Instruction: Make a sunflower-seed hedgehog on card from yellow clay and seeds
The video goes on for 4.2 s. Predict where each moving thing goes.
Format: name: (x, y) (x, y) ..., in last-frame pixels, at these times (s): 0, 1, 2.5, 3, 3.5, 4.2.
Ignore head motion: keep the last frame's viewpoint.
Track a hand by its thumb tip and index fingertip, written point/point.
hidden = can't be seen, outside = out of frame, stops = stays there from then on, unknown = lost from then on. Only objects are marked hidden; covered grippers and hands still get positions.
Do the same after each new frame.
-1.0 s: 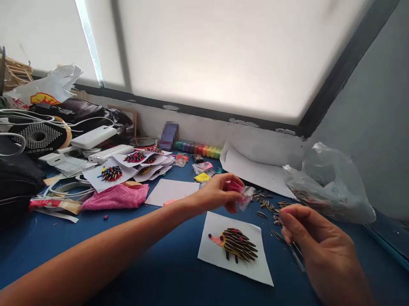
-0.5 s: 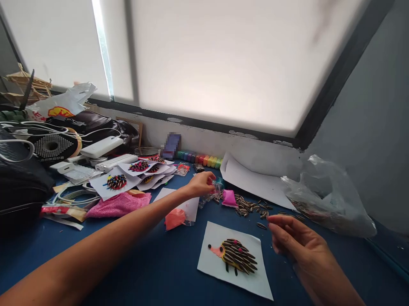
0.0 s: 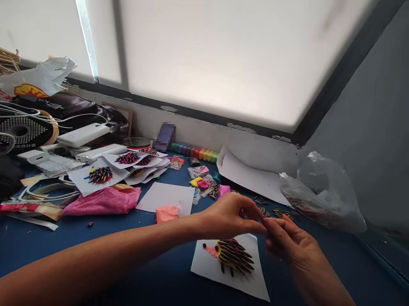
small magenta clay ball: (263, 221) (264, 224) (266, 227) (271, 230) (269, 228) (267, 226)
left hand: (268, 234)/(265, 224) (269, 221)/(267, 232) (280, 228)/(264, 237) (289, 235)/(269, 240) (267, 213)/(270, 212) (249, 200)/(239, 200)
right hand: (265, 219)/(261, 227) (265, 224)/(260, 224) (264, 230)/(259, 228) (270, 232)/(270, 238) (283, 224)/(282, 229) (266, 224)/(256, 224)

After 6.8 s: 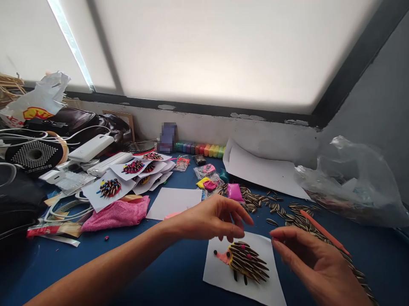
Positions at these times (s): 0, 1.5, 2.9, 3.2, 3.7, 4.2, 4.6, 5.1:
small magenta clay ball: hidden (271, 245) (270, 245) (268, 248) (266, 253) (264, 262) (264, 264) (256, 274)
left hand: (249, 237)/(250, 234) (242, 266)/(247, 271) (239, 261)/(240, 272) (239, 260)/(240, 272) (239, 260)/(240, 272) (226, 223)/(232, 224) (219, 219)/(226, 222) (219, 221)/(226, 224)
right hand: (270, 238)/(271, 238) (268, 247)/(268, 255) (266, 249)/(261, 250) (267, 250)/(264, 257) (266, 254)/(264, 265) (263, 260)/(260, 269) stops

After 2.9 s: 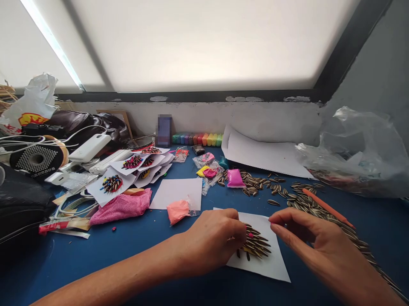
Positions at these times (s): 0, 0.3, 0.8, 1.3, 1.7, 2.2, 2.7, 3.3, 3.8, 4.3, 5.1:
small magenta clay ball: (270, 223) (269, 225) (267, 230) (265, 239) (266, 241) (258, 250) (259, 251) (260, 248) (261, 242) stops
left hand: (241, 239)/(243, 250) (241, 239)/(243, 249) (241, 239)/(243, 249) (226, 206)/(233, 207) (220, 204)/(228, 206) stops
right hand: (266, 227)/(262, 228) (267, 227)/(265, 234) (266, 231)/(265, 242) (265, 237)/(262, 246) (265, 240)/(263, 247) (266, 238)/(265, 247) (260, 248)/(260, 257) (265, 244)/(264, 255) (265, 238)/(265, 248) (263, 238)/(262, 247) (265, 236)/(268, 247)

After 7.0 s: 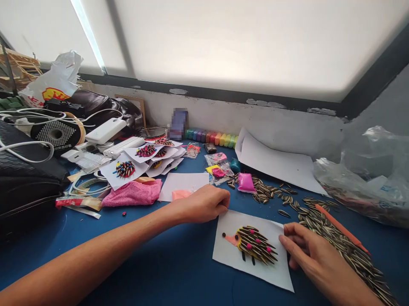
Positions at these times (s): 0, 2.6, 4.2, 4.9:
card with sunflower-seed hedgehog: (252, 247) hidden (136, 153) (136, 153)
blank white card: (184, 184) (184, 184) (187, 187) (243, 165)
left hand: (220, 208)/(223, 213) (246, 244)/(255, 223) (254, 239)/(257, 227) (247, 229)/(250, 211)

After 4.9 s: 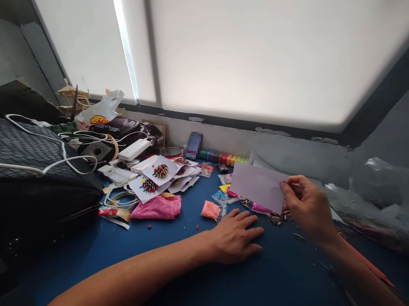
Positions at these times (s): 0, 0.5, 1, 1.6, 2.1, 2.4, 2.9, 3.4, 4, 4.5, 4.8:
blank white card: (258, 187) (262, 263) (272, 271) (254, 281) stops
black pen: hidden hidden hidden hidden outside (316, 288) (295, 286) (304, 266) (281, 244) (275, 244) (272, 246)
bag of peach clay: (211, 210) (203, 204) stops
left hand: (263, 251)/(264, 232) (247, 209)/(251, 208) (270, 284)/(268, 246) (274, 293)/(271, 250) (277, 303)/(265, 243) outside/(270, 250) (245, 238)/(245, 215) (259, 294)/(257, 243) (262, 299)/(253, 235) (253, 296)/(247, 231) (252, 295)/(248, 231)
right hand: (278, 181)/(281, 185) (283, 251)/(285, 261) (287, 262)/(278, 252) (320, 269)/(316, 278) (328, 292)/outside (312, 271)/(309, 281) (290, 262)/(285, 280) (292, 255)/(282, 261) (255, 239)/(259, 255) (251, 237)/(256, 258) (247, 242)/(252, 261)

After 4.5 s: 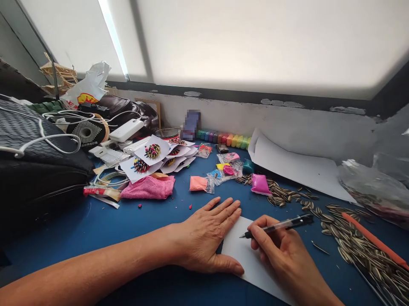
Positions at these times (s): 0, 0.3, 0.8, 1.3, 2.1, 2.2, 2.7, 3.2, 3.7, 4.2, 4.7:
black pen: (277, 227) (273, 229) (271, 230) (270, 233) (272, 236) stops
right hand: (248, 219)/(253, 240) (243, 223)/(248, 243) (240, 226)/(242, 240) (240, 230)/(239, 241) (245, 229)/(246, 246) (243, 229)/(245, 245) (243, 229)/(247, 245) (244, 228)/(248, 247) (243, 228)/(247, 246) stops

